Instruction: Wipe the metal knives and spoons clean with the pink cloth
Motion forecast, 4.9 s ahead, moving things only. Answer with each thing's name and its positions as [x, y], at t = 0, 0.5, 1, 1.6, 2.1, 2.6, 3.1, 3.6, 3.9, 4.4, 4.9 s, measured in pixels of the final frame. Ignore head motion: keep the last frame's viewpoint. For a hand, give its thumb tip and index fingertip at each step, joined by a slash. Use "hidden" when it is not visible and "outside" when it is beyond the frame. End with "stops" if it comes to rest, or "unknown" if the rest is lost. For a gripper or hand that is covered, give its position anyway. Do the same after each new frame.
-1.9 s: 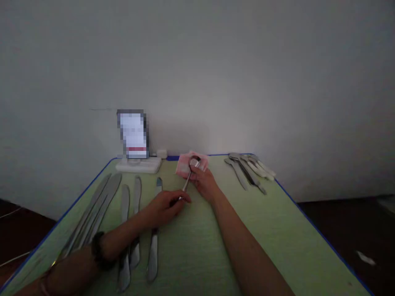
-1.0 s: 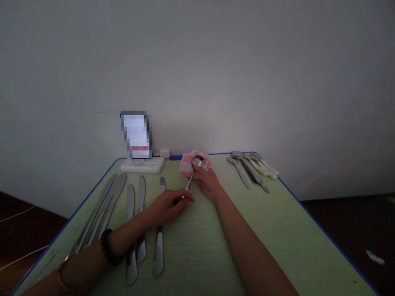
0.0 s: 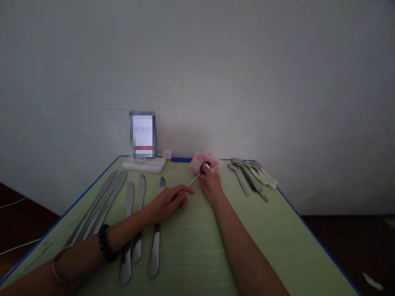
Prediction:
pink and white cloth: [204, 162] [205, 163] [199, 166] [198, 170] [208, 172] [202, 171] [198, 173] [188, 175] [190, 173] [188, 174] [192, 174]
metal spoon: [197, 178] [195, 177] [192, 180] [191, 182] [197, 182] [197, 179] [196, 176] [195, 168] [197, 169] stops
left hand: [186, 194]/[194, 194] [185, 193]/[192, 193] [185, 200]/[189, 206] [183, 202]/[188, 209] [186, 196]/[190, 201] [185, 190]/[187, 196] [184, 185]/[183, 184] [185, 186]/[181, 198] [187, 187]/[184, 195] [184, 184]/[182, 193] [184, 184]/[182, 194]
right hand: [203, 163]/[204, 161] [222, 159]/[209, 155] [201, 165]/[202, 162] [197, 173]/[198, 168] [207, 170]/[207, 167] [209, 162]/[200, 166] [206, 163]/[197, 167] [192, 167]/[184, 172] [198, 165]/[190, 172] [189, 167]/[187, 175] [197, 163]/[191, 169]

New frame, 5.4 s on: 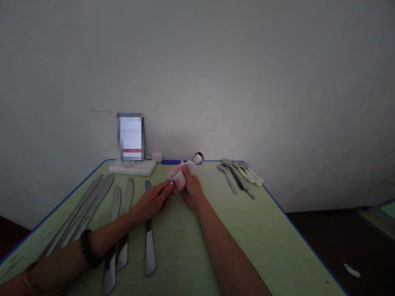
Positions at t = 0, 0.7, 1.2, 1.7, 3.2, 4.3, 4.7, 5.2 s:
pink and white cloth: [180, 175] [189, 169] [178, 173] [192, 170] hidden [178, 177] [183, 175] [189, 173]
metal spoon: [186, 169] [191, 167] [173, 188] [178, 186] [176, 193] [179, 174] [178, 185] [177, 187]
left hand: [174, 185]/[173, 196] [173, 184]/[175, 202] [177, 192]/[176, 202] [174, 199]/[168, 212] [180, 201]/[172, 215] [177, 187]/[175, 192] [177, 190]/[176, 197] [176, 192]/[172, 201]
right hand: [184, 165]/[179, 172] [183, 170]/[184, 165] [180, 176]/[171, 168] [197, 173]/[191, 163] unknown

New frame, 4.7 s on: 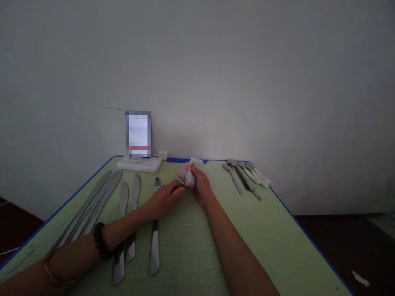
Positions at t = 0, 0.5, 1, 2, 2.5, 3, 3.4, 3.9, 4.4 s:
right hand: [191, 165]/[188, 170] [198, 162]/[194, 166] [197, 162]/[192, 166] [185, 172]/[183, 173] [196, 164]/[192, 165] [191, 168]/[188, 168] [203, 159]/[195, 162] [205, 158]/[195, 161] [199, 161]/[193, 165]

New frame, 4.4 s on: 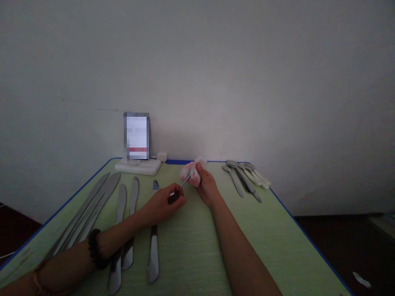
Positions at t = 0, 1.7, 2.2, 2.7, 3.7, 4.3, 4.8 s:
pink and white cloth: [193, 172] [192, 172] [206, 196] stops
metal spoon: [183, 183] [182, 186] [181, 174] [180, 176] [206, 177] [223, 168] [234, 175]
left hand: [184, 198]/[182, 198] [181, 202]/[183, 198] [176, 189]/[176, 199] [165, 177]/[179, 194] [184, 193]/[186, 193] [186, 197]/[189, 195] [185, 197]/[187, 200]
right hand: [199, 163]/[192, 168] [195, 165]/[190, 170] [189, 179]/[189, 154] [185, 178]/[184, 181] [211, 182]/[208, 184] [225, 173]/[223, 173] [234, 171]/[234, 171]

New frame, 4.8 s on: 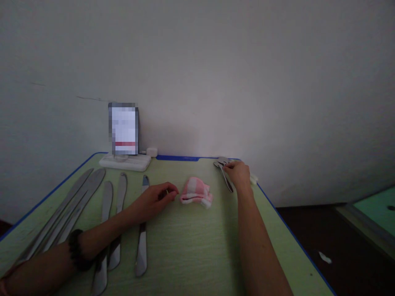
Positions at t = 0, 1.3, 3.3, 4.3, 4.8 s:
pink and white cloth: [196, 192] [196, 192] [189, 179] [197, 176] [190, 183]
metal table knife: [143, 225] [143, 225] [140, 221] [172, 202] [177, 211]
metal table knife: [119, 217] [119, 217] [128, 201] [124, 208] [124, 205]
metal table knife: [104, 234] [104, 234] [109, 215] [99, 221] [97, 219]
left hand: [176, 193]/[177, 196] [175, 194]/[178, 197] [151, 208]/[151, 207] [179, 190]/[175, 201] [183, 206]/[175, 214]
right hand: [225, 167]/[224, 167] [224, 172]/[223, 171] [189, 183]/[187, 179] [209, 170]/[199, 167] [193, 176]/[190, 174]

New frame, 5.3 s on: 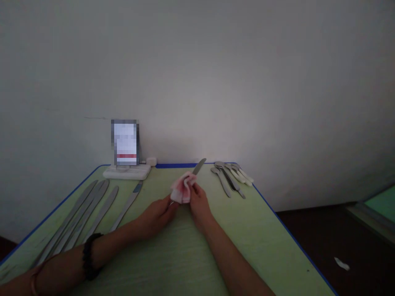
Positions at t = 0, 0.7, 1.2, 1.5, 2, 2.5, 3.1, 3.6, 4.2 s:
pink and white cloth: [183, 186] [182, 186] [205, 179] [193, 182] [203, 182] [200, 181] [194, 184] [191, 189] [188, 189]
metal table knife: [180, 196] [178, 186] [191, 198] [185, 191] [189, 192] [188, 191] [185, 187] [189, 189] [188, 191]
metal table knife: [123, 213] [111, 219] stops
left hand: [177, 204]/[177, 210] [177, 200]/[175, 210] [182, 215]/[173, 226] [180, 206]/[173, 224] [181, 209]/[175, 219] [180, 207]/[179, 210] [179, 207]/[181, 205] [182, 222]/[180, 228] [182, 225]/[182, 229]

